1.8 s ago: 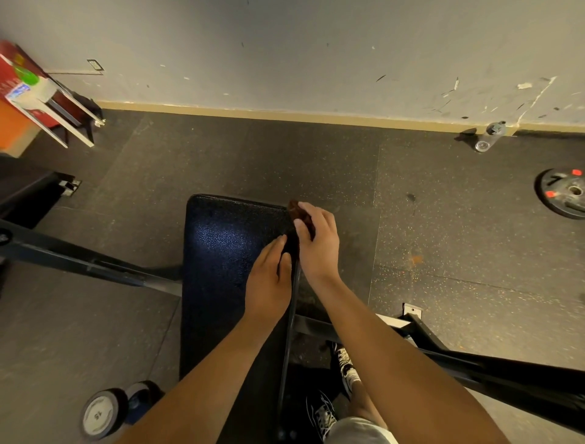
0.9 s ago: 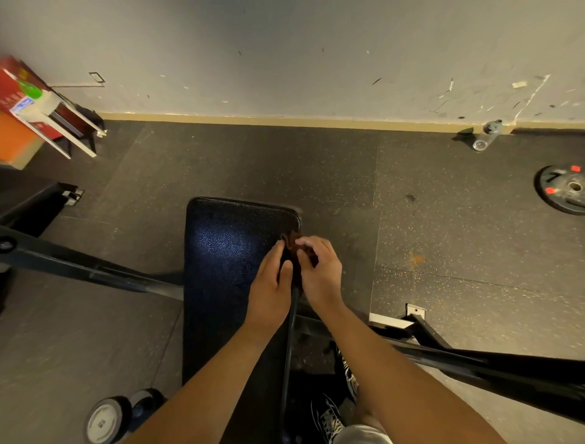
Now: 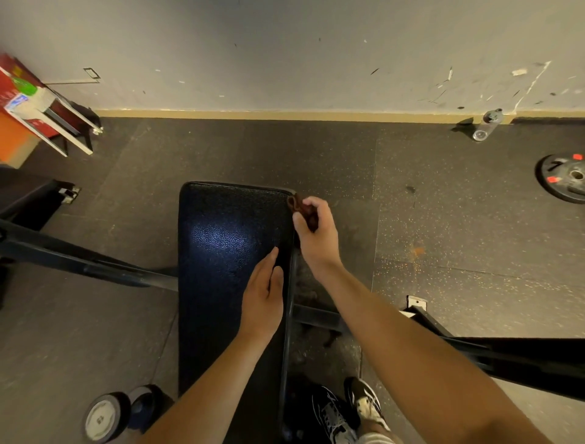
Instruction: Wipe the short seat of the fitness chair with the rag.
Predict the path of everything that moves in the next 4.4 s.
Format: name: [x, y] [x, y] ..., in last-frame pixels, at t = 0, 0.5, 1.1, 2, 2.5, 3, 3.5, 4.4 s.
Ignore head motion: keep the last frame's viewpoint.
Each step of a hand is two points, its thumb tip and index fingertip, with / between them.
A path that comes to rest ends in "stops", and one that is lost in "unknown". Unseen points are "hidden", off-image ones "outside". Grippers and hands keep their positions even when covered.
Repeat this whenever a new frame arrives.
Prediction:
brown rag: [303, 211] [304, 251] [305, 258] [297, 266] [298, 262] [303, 276] [293, 275] [289, 287]
left hand: [278, 270]/[276, 248] [284, 271]/[281, 250] [284, 287]/[280, 266] [287, 273]/[279, 254] [286, 274]/[279, 254] [286, 277]/[280, 256] [277, 288]/[282, 272] [278, 317]/[274, 296]
right hand: [299, 217]/[302, 205] [305, 254]/[302, 242] [308, 256]/[303, 248] [301, 262]/[299, 260] [301, 260]/[299, 256] [299, 275]/[297, 271] [289, 280]/[285, 273] [288, 310]/[278, 296]

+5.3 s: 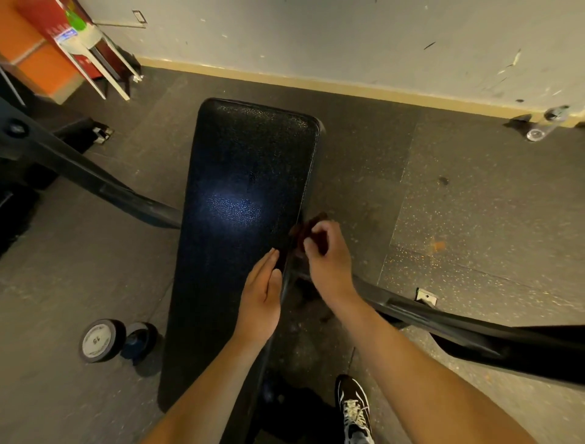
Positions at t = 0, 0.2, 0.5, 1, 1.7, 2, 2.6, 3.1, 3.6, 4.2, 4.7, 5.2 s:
brown rag: [309, 235] [303, 223] [289, 282] [286, 285] [293, 283] [283, 292] [283, 315] [304, 312] [307, 306] [292, 272] [291, 268] [289, 290]
left hand: [275, 271]/[277, 250] [272, 279]/[273, 258] [271, 296]/[273, 275] [270, 298]/[274, 277] [269, 299]/[273, 278] [270, 302]/[273, 281] [266, 321]/[268, 301] [292, 315]/[297, 304] [293, 306]/[299, 292] [268, 303]/[269, 282] [269, 307]/[272, 287] [264, 336]/[266, 315]
right hand: [307, 241]/[308, 229] [300, 231]/[305, 212] [284, 291]/[286, 275] [283, 288]/[280, 282] [296, 279]/[291, 265] [282, 297]/[281, 278] [282, 317]/[280, 301] [314, 313]/[321, 290] [319, 302]/[307, 288] [288, 283]/[293, 260] [288, 282]/[293, 254] [286, 299]/[285, 288]

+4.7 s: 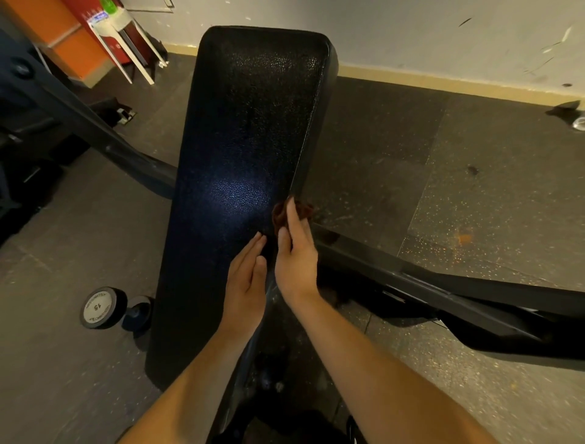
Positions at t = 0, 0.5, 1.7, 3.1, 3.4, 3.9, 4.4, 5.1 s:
brown rag: [289, 216] [285, 241] [276, 295] [278, 271] [285, 277] [273, 316] [272, 310] [266, 321]
left hand: [261, 258]/[266, 235] [254, 293]/[257, 270] [257, 303]/[257, 281] [247, 310]/[247, 285] [248, 319]/[251, 296] [242, 347]/[242, 320] stops
right hand: [284, 232]/[292, 199] [281, 252]/[281, 239] [276, 308]/[270, 289] [276, 285]/[270, 268] [284, 287]/[276, 270] [275, 322]/[267, 307] [274, 314]/[270, 295] [261, 326]/[260, 309]

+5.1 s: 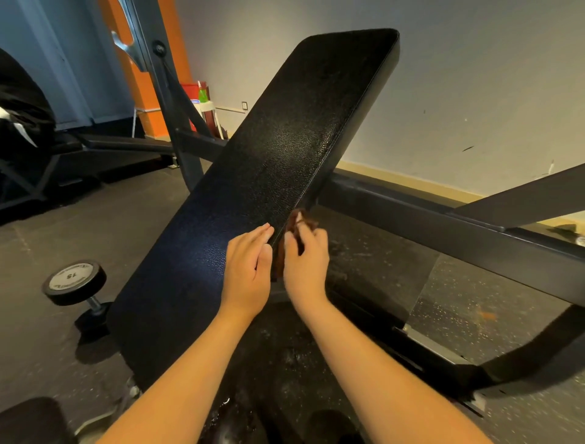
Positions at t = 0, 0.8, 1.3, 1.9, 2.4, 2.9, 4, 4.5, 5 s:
brown rag: [295, 233] [305, 229] [290, 224] [284, 211] [287, 221] [278, 245] [277, 257] [284, 223] [282, 247]
left hand: [264, 245]/[269, 228] [259, 244]/[265, 228] [259, 243]/[266, 229] [253, 243]/[260, 226] [234, 278]/[244, 264] [227, 292]/[239, 272] [226, 295]/[237, 275] stops
right hand: [289, 232]/[292, 219] [298, 230]/[317, 200] [291, 228]/[292, 202] [278, 216]/[275, 200] [283, 233]/[281, 212] [278, 256]/[274, 233] [280, 252]/[290, 233] [281, 230]/[290, 209] [284, 254]/[288, 229]

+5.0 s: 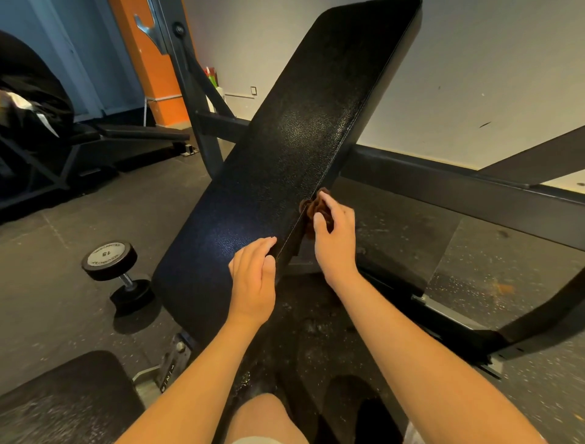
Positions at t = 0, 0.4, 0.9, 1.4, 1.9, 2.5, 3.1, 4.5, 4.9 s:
brown rag: [315, 210] [295, 240] [277, 271] [266, 289] [259, 298] [248, 317] [232, 328] [242, 333] [265, 288]
left hand: [265, 254]/[273, 237] [266, 253]/[272, 238] [244, 288]/[251, 271] [243, 310]/[248, 285] [241, 320]/[244, 293] [226, 342]/[233, 316] [214, 349]/[219, 325] [222, 362]/[223, 336] [224, 361]/[223, 336]
right hand: [318, 216]/[320, 193] [296, 245]/[295, 225] [274, 283]/[270, 263] [265, 300]/[258, 281] [258, 310]/[252, 290] [248, 325]/[243, 307] [233, 337]/[224, 318] [238, 342]/[230, 332] [267, 295]/[262, 277]

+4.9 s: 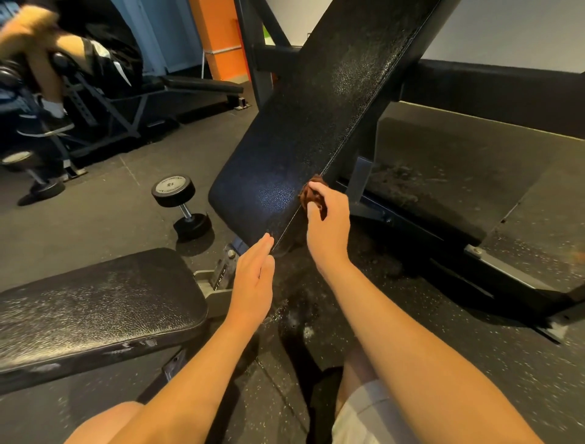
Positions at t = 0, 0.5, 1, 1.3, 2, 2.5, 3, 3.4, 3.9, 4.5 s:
brown rag: [312, 195] [317, 177] [306, 204] [277, 242] [271, 253] [265, 233] [264, 261] [267, 249] [258, 246] [263, 279]
left hand: [270, 253]/[270, 236] [274, 239]/[278, 224] [263, 254]/[266, 238] [258, 258]/[263, 241] [258, 264]/[260, 246] [253, 232]/[252, 215] [257, 263]/[260, 246] [267, 260]/[266, 238] [256, 246]/[249, 230] [259, 277]/[253, 257]
right hand: [313, 202]/[310, 184] [319, 188]/[313, 173] [305, 214]/[303, 197] [278, 256]/[270, 239] [273, 254]/[267, 239] [288, 241]/[284, 226] [293, 246]/[289, 233] [295, 243]/[298, 226] [292, 245]/[300, 224] [288, 248]/[286, 230]

